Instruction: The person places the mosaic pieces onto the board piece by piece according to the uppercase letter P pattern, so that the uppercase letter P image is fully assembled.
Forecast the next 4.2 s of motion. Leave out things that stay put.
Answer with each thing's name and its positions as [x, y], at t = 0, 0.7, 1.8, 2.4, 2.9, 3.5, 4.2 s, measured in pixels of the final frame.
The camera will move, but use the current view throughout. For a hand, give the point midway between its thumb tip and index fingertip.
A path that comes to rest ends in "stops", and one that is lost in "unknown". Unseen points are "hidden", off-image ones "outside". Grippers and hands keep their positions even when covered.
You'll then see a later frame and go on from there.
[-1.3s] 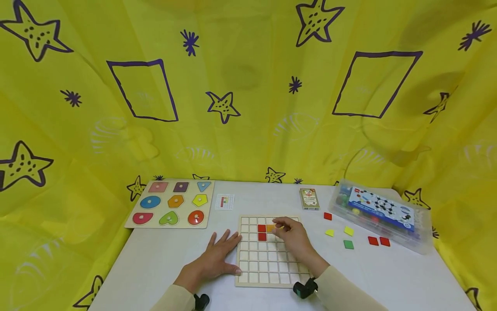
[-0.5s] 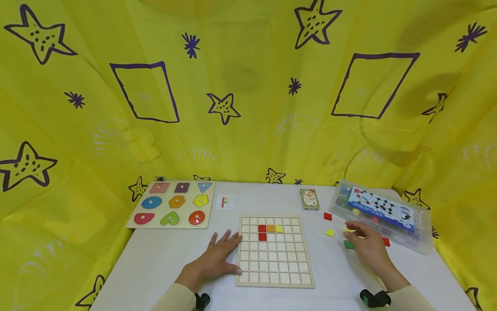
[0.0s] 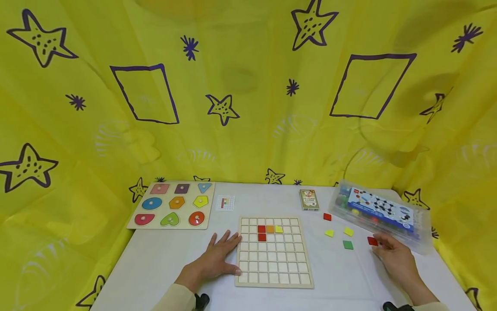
red square mosaic tile: [372, 241] [366, 249] [362, 236] [351, 230] [326, 226] [300, 227] [273, 234]
right hand: [378, 241] [374, 249] [369, 240] [358, 233] [333, 228] [307, 229] [278, 236]

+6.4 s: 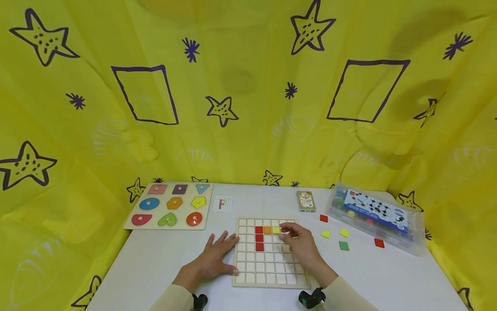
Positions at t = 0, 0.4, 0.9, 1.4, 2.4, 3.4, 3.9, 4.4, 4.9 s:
red square mosaic tile: [379, 243] [379, 243] [379, 243] [379, 243] [365, 248] [363, 241] [359, 234] [350, 229] [335, 225]
right hand: [284, 232] [323, 228] [364, 234] [386, 242] [371, 249] [370, 242] [366, 237] [356, 232] [342, 227]

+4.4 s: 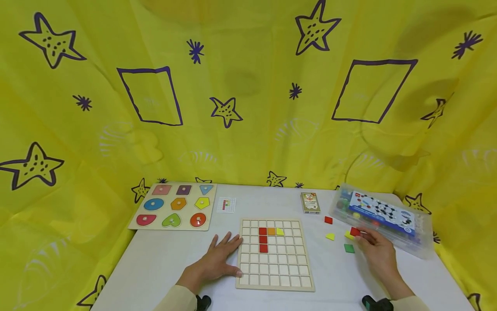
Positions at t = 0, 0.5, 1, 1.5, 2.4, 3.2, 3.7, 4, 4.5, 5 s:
red square mosaic tile: [355, 232] [340, 227] [323, 226] [301, 231] [270, 249] [263, 258] stops
right hand: [362, 234] [347, 229] [330, 228] [308, 232] [274, 250] [267, 260] [268, 258] [274, 250] [307, 224] [331, 218]

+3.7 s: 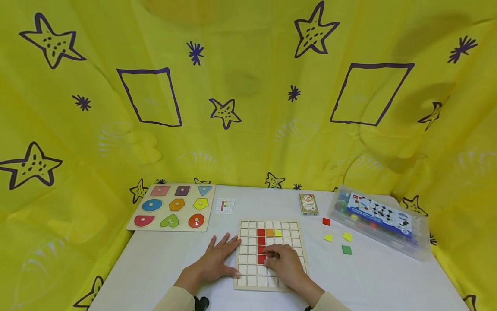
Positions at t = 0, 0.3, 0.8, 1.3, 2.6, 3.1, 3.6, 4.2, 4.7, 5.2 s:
red square mosaic tile: [326, 221] [326, 221] [326, 221] [326, 221] [321, 223] [317, 217] [310, 214] [300, 217] [288, 228] [273, 252]
right hand: [266, 259] [272, 251] [305, 225] [329, 220] [327, 225] [322, 219] [317, 216] [307, 218] [294, 229] [277, 254]

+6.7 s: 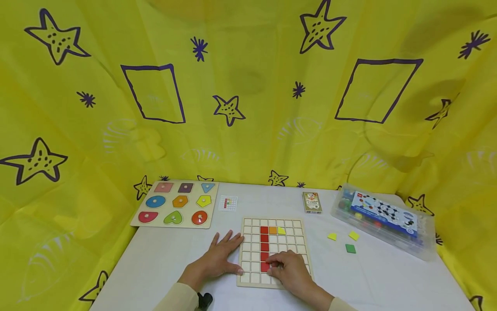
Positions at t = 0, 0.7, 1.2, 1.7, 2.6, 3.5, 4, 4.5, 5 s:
green square mosaic tile: [350, 249] [350, 249] [350, 249] [350, 248] [351, 248] [346, 236] [322, 229] [296, 234] [278, 242]
right hand: [269, 269] [280, 253] [301, 242] [326, 240] [356, 247] [352, 239] [329, 231] [303, 235] [283, 244]

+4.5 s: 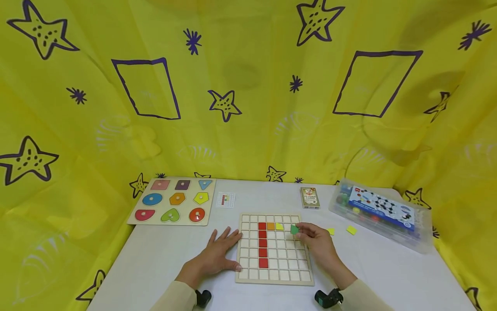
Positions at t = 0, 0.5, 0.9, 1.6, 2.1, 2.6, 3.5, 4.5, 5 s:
green square mosaic tile: [294, 230] [276, 239] [272, 243] stops
right hand: [301, 231] [281, 240] [277, 244] [276, 244] [276, 243] [276, 242] [315, 223] [335, 231] [329, 233]

